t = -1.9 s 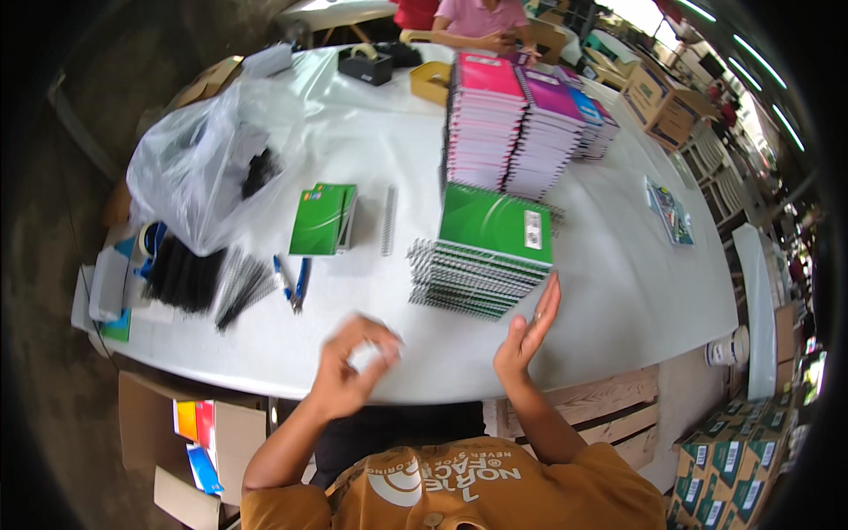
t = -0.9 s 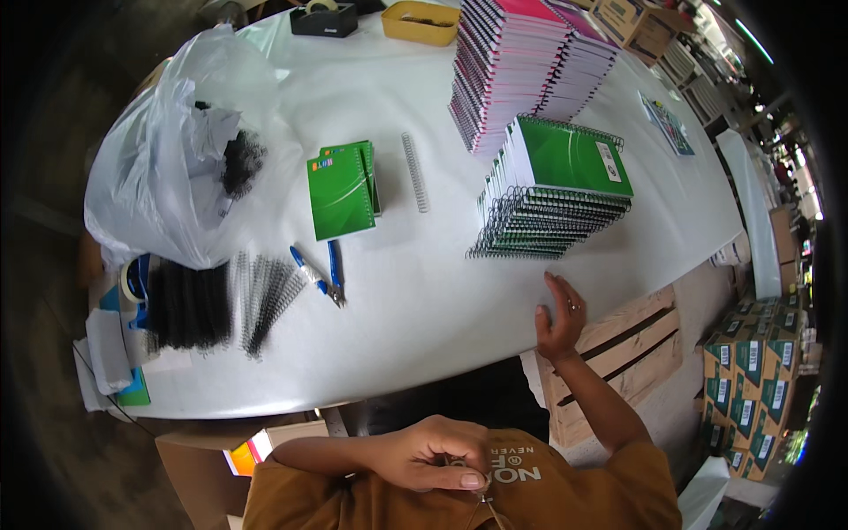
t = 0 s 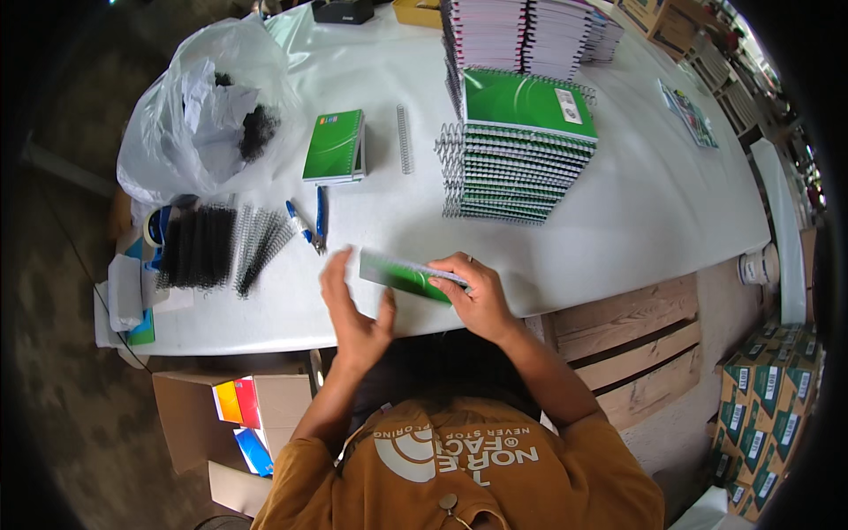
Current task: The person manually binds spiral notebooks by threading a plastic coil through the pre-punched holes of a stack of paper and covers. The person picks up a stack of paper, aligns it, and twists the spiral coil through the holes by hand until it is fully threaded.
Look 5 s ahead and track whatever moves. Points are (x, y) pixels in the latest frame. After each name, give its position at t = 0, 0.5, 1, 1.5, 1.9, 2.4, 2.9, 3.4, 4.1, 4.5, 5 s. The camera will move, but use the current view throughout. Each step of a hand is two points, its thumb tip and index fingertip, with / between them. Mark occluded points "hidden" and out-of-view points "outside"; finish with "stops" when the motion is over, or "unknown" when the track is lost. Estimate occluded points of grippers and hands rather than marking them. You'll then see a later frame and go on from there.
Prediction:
green notebook: (411, 277) (402, 280) (418, 255) (419, 252) (417, 255) (412, 268) (401, 305) (406, 319) (388, 310) (418, 288) (503, 229)
black spiral coil: hidden hidden (244, 221) (301, 246) (351, 248) (326, 254) (327, 282) (337, 290) (360, 295) (354, 270) (466, 200)
left hand: (394, 294)/(368, 257) (279, 256)/(264, 246) (266, 232)/(257, 215) (307, 245)/(306, 248) (346, 244)/(345, 262) (362, 267)/(358, 250) (393, 343)/(347, 278) (395, 357)/(354, 303) (420, 341)/(375, 276) (424, 307)/(431, 282) (446, 211)/(427, 158)
right hand: (431, 279)/(432, 267) (417, 286)/(405, 270) (431, 263)/(421, 245) (431, 262)/(422, 243) (431, 265)/(420, 246) (424, 279)/(411, 259) (415, 308)/(397, 287) (411, 320)/(389, 299) (389, 325)/(376, 291) (399, 305)/(400, 266) (522, 221)/(534, 203)

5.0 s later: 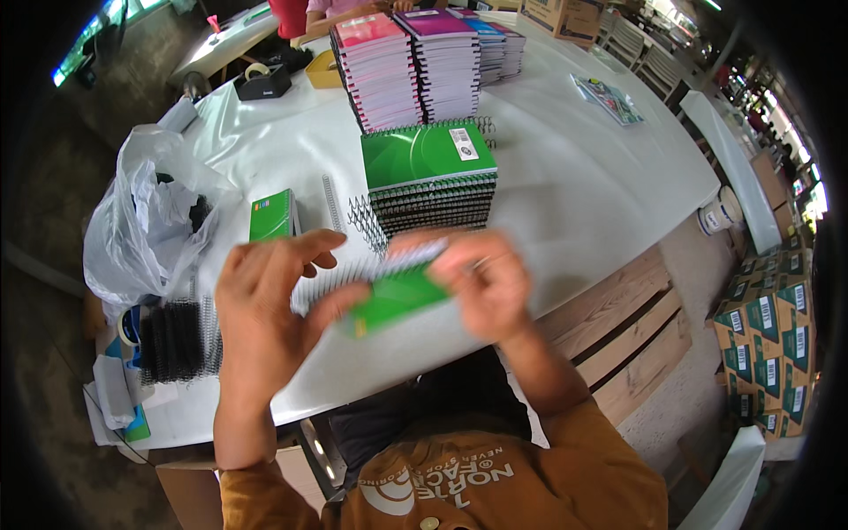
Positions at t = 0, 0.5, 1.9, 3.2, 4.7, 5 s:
green notebook: (401, 291) (418, 146) (416, 151) (421, 161) stops
green notebook: (270, 217) (270, 217) (270, 217) (270, 217) (346, 321) (354, 323)
black spiral coil: (371, 270) (409, 128) (413, 189) stops
left hand: (358, 283)/(327, 244) (361, 147)/(349, 125) (385, 192)/(334, 160) (336, 180)/(348, 184) (319, 345)/(307, 318) (337, 340)/(326, 318)
right hand: (427, 274)/(433, 256) (491, 141)/(480, 133) (457, 169)/(468, 146) (442, 165)/(497, 132) (375, 325)/(367, 315) (365, 330)/(357, 316)

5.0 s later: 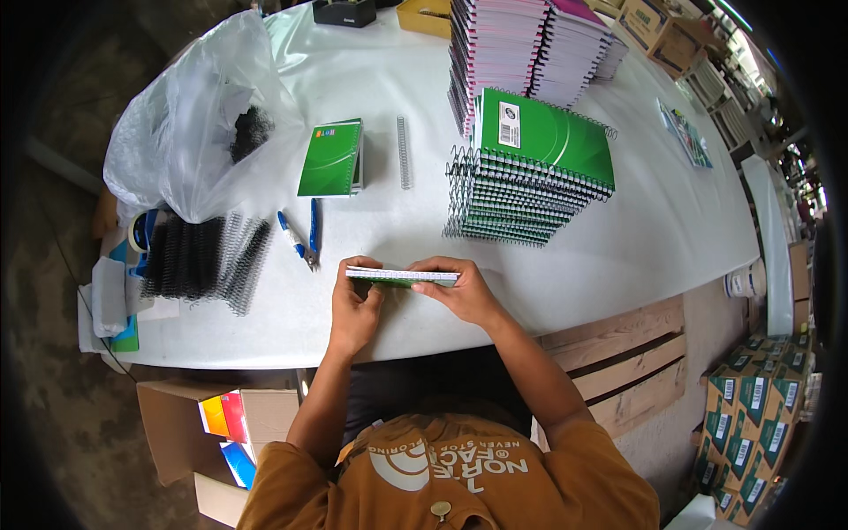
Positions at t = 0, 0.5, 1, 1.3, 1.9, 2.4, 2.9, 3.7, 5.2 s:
green notebook: (403, 277) (402, 280) (403, 278) (406, 269) (408, 270) (409, 273) (409, 279) (395, 337) (407, 311)
black spiral coil: hidden hidden (230, 241) (338, 266) (348, 252) (329, 256) (317, 259) (341, 305) (334, 298)
left hand: (378, 291)/(373, 264) (250, 252)/(237, 244) (236, 239)/(223, 234) (336, 270)/(335, 275) (348, 255)/(343, 259) (347, 260)/(347, 250) (351, 272)/(357, 246) (401, 391)/(370, 327) (393, 322)/(393, 280)
right hand: (414, 288)/(409, 271) (417, 286)/(410, 269) (419, 286)/(409, 267) (422, 277)/(414, 260) (421, 280)/(413, 261) (420, 283)/(411, 266) (417, 288)/(407, 270) (404, 343)/(383, 317) (391, 316)/(383, 301)

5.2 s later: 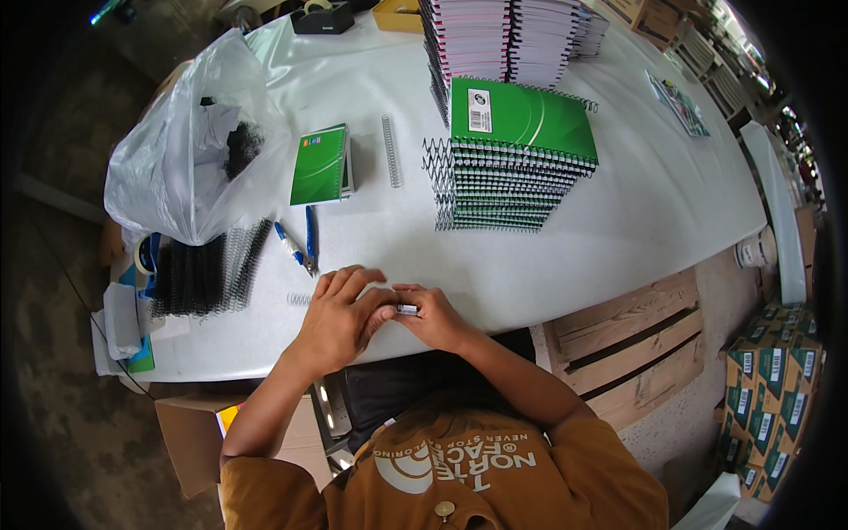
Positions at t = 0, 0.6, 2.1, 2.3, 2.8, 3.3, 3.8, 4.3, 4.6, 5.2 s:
green notebook: (401, 309) (400, 298) (393, 290) (395, 292) (398, 283) (397, 286) (404, 280) (402, 282) (397, 278) (435, 233)
black spiral coil: (331, 302) (344, 286) (349, 288) (351, 281) (359, 277) (352, 284) (357, 271) (353, 275) (356, 273) (443, 200)
left hand: (391, 320)/(388, 279) (393, 259)/(375, 268) (375, 302)/(382, 278) (388, 295)/(385, 275) (392, 283)/(395, 259) (397, 289)/(402, 259) (388, 281)/(399, 263) (394, 293)/(397, 271) (398, 285)/(398, 265) (361, 239)/(223, 196)
right hand: (392, 315)/(383, 300) (387, 307)/(381, 287) (386, 297)/(378, 281) (386, 297)/(380, 281) (389, 292)/(385, 271) (390, 298)/(388, 278) (390, 291)/(393, 284) (392, 291)/(392, 280) (394, 289)/(392, 277) (479, 256)/(465, 245)

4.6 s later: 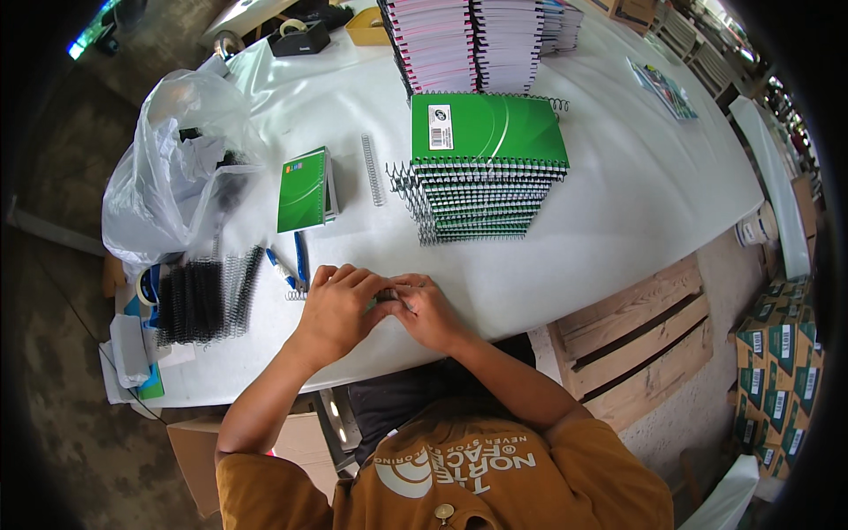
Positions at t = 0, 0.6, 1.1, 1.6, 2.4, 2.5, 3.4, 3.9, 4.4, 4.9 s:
green notebook: (387, 295) (406, 256) (505, 116) (479, 110) (488, 116) stops
green notebook: (302, 192) (302, 192) (302, 192) (302, 192) (311, 199) (312, 210) (366, 284) (368, 300) (389, 286) (387, 291)
black spiral coil: (343, 295) (409, 225) (502, 86) (480, 83) (487, 83) stops
left hand: (387, 304)/(386, 283) (329, 273)/(202, 244) (461, 149)/(459, 110) (366, 124)/(371, 144) (316, 247)/(317, 224) (324, 248)/(322, 225) (349, 304)/(344, 284) (227, 262)/(216, 257) (326, 289)/(326, 297) (331, 291)/(327, 284)
right hand: (385, 306)/(383, 294) (456, 274)/(441, 264) (538, 138)/(556, 115) (512, 128)/(533, 108) (412, 296)/(413, 252) (373, 301)/(375, 260) (380, 301)/(371, 282) (379, 308)/(356, 287) (403, 291)/(389, 273) (400, 295)/(385, 282)

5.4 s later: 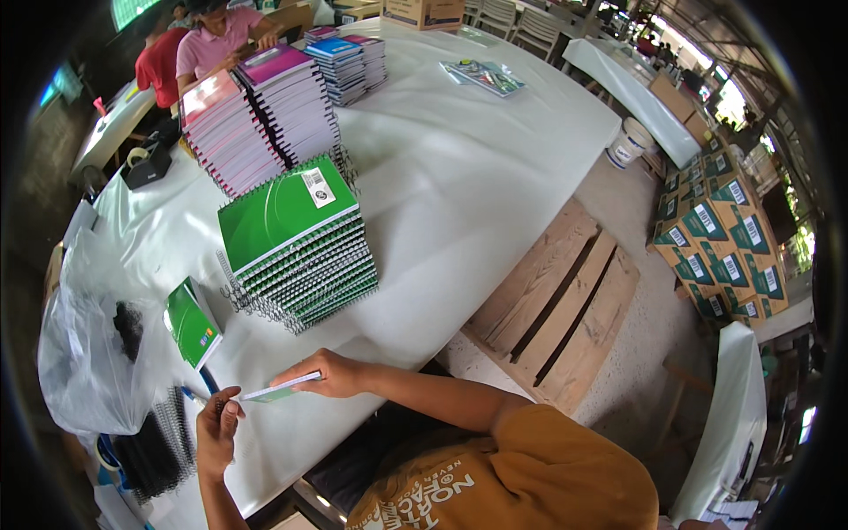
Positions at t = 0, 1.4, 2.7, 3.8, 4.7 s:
green notebook: (281, 388) (285, 384) (305, 441) (297, 434) (292, 402)
black spiral coil: (233, 399) (236, 393) (253, 449) (262, 432) (259, 417)
left hand: (234, 403)/(239, 405) (235, 390)/(248, 401) (310, 464)/(233, 447) (342, 456)/(285, 443) (294, 408)/(285, 397)
right hand: (296, 390)/(275, 383) (303, 382)/(282, 374) (325, 442)/(291, 438) (303, 440)/(273, 422) (295, 411)/(292, 406)

